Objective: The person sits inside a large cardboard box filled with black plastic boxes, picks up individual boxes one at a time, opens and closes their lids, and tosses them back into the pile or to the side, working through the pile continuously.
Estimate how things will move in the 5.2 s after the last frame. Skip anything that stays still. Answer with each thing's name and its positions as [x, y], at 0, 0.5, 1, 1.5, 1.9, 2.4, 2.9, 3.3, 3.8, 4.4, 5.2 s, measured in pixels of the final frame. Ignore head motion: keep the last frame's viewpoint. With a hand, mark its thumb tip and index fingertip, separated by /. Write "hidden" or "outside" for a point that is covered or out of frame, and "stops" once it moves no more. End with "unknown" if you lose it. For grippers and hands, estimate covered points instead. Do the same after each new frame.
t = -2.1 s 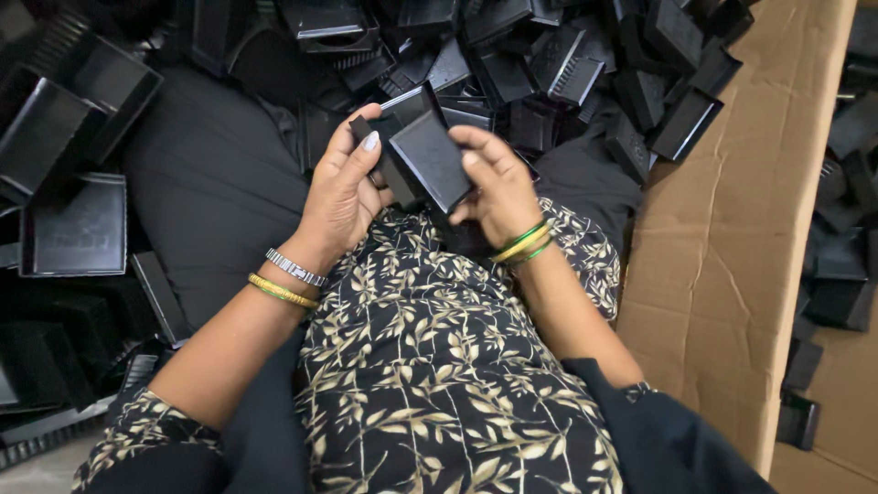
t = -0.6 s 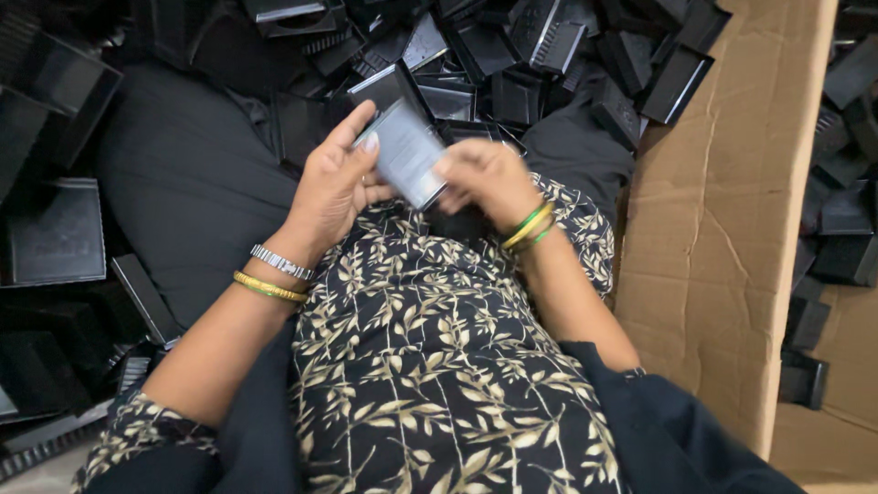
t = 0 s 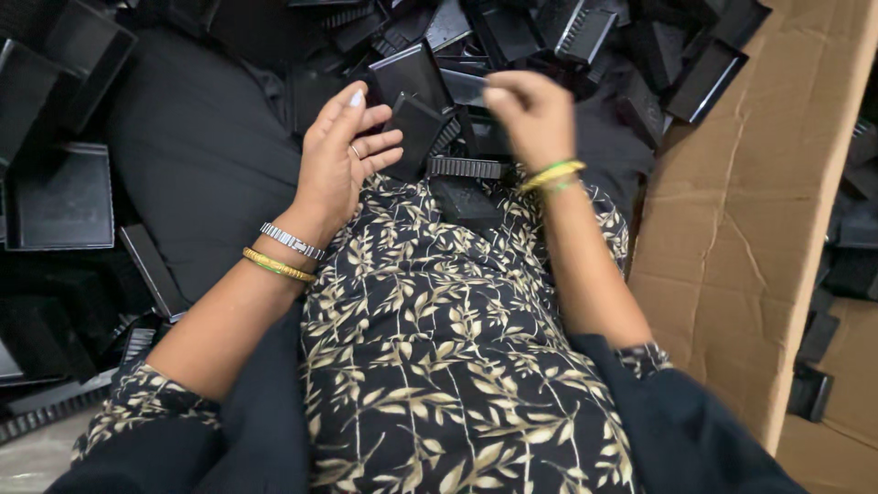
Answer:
black plastic box base: [410, 134] [417, 134] [374, 101] [379, 97] [385, 101] [379, 103] [367, 95] [387, 124] hidden hidden hidden
black ribbed box lid: hidden [404, 70] [403, 85] [410, 99] [411, 92] [413, 89] [397, 98] [401, 118] hidden hidden hidden
left hand: [356, 101]/[369, 89] [368, 104]/[370, 86] [382, 107]/[373, 104] [393, 118]/[351, 47] [400, 123]/[358, 61] [391, 115]/[353, 56] [391, 118]/[358, 59] [391, 124]/[369, 63] [322, 85]/[341, 71] [341, 90]/[393, 113] [365, 101]/[368, 58]
right hand: [497, 91]/[499, 74] [441, 94]/[455, 84] [416, 143]/[435, 99] [422, 149]/[420, 84] [427, 128]/[420, 78] [427, 119]/[425, 71] [418, 134]/[409, 90] [401, 172]/[410, 90] unknown

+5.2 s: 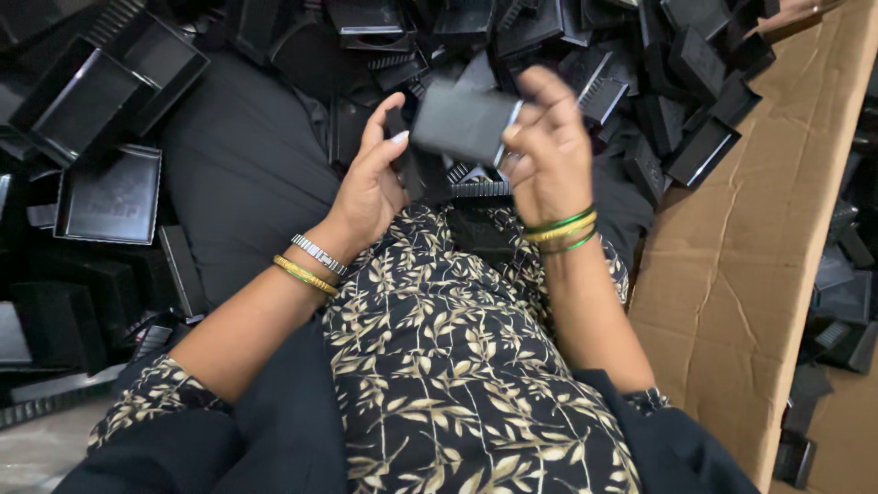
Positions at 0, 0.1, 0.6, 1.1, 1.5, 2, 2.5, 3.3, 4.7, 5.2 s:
black plastic box base: [406, 154] [399, 150] [417, 144] [444, 168] hidden hidden hidden hidden hidden hidden
black ribbed box lid: [465, 122] [443, 149] [427, 141] [454, 163] hidden hidden hidden hidden hidden hidden
black plastic box base: hidden hidden hidden hidden hidden hidden [470, 91] [402, 152] [415, 154] [440, 162]
black ribbed box lid: hidden hidden hidden hidden hidden hidden hidden [579, 94] [426, 147] [450, 153]
glossy black plastic tray: hidden hidden [370, 11] [370, 11] [370, 11] [363, 7] [379, 59] stops
left hand: [398, 135]/[404, 98] [394, 134]/[398, 92] [433, 164]/[415, 101] [421, 141]/[431, 131] [383, 116]/[405, 113] [375, 118]/[402, 119] [402, 147]/[388, 112] [413, 156]/[423, 142] [419, 152]/[400, 102] [399, 135]/[419, 130]
right hand: [508, 143]/[520, 91] [479, 163]/[477, 115] [441, 185]/[443, 136] [479, 187]/[467, 180] outside/[875, 128] [392, 59]/outside [469, 92]/[490, 68] [547, 121]/[567, 83] [449, 171]/[439, 135] [480, 167]/[464, 161]

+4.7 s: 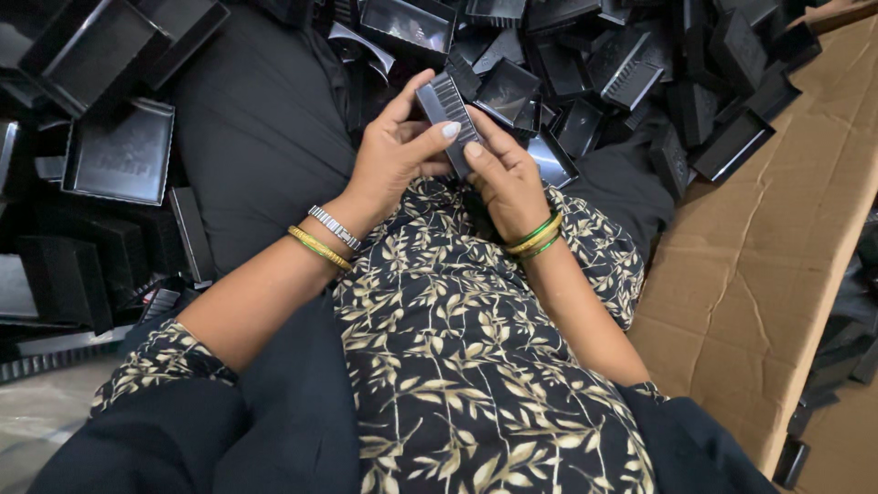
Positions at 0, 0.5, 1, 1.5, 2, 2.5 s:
black plastic box base: [439, 129] [463, 139] hidden hidden hidden hidden
black ribbed box lid: [451, 122] [475, 131] hidden hidden hidden hidden
black plastic box base: [505, 92] [505, 92] [505, 92] [492, 94] [426, 125] [436, 119]
left hand: [444, 127]/[427, 72] [423, 107]/[443, 104] [411, 101]/[435, 100] [435, 119]/[444, 108] [402, 96]/[432, 103] [433, 109]/[427, 66]
right hand: [473, 149]/[465, 110] [506, 146]/[488, 140] [688, 102]/[674, 104] [484, 124]/[510, 123] [436, 75]/[446, 46] [539, 103]/[524, 85]

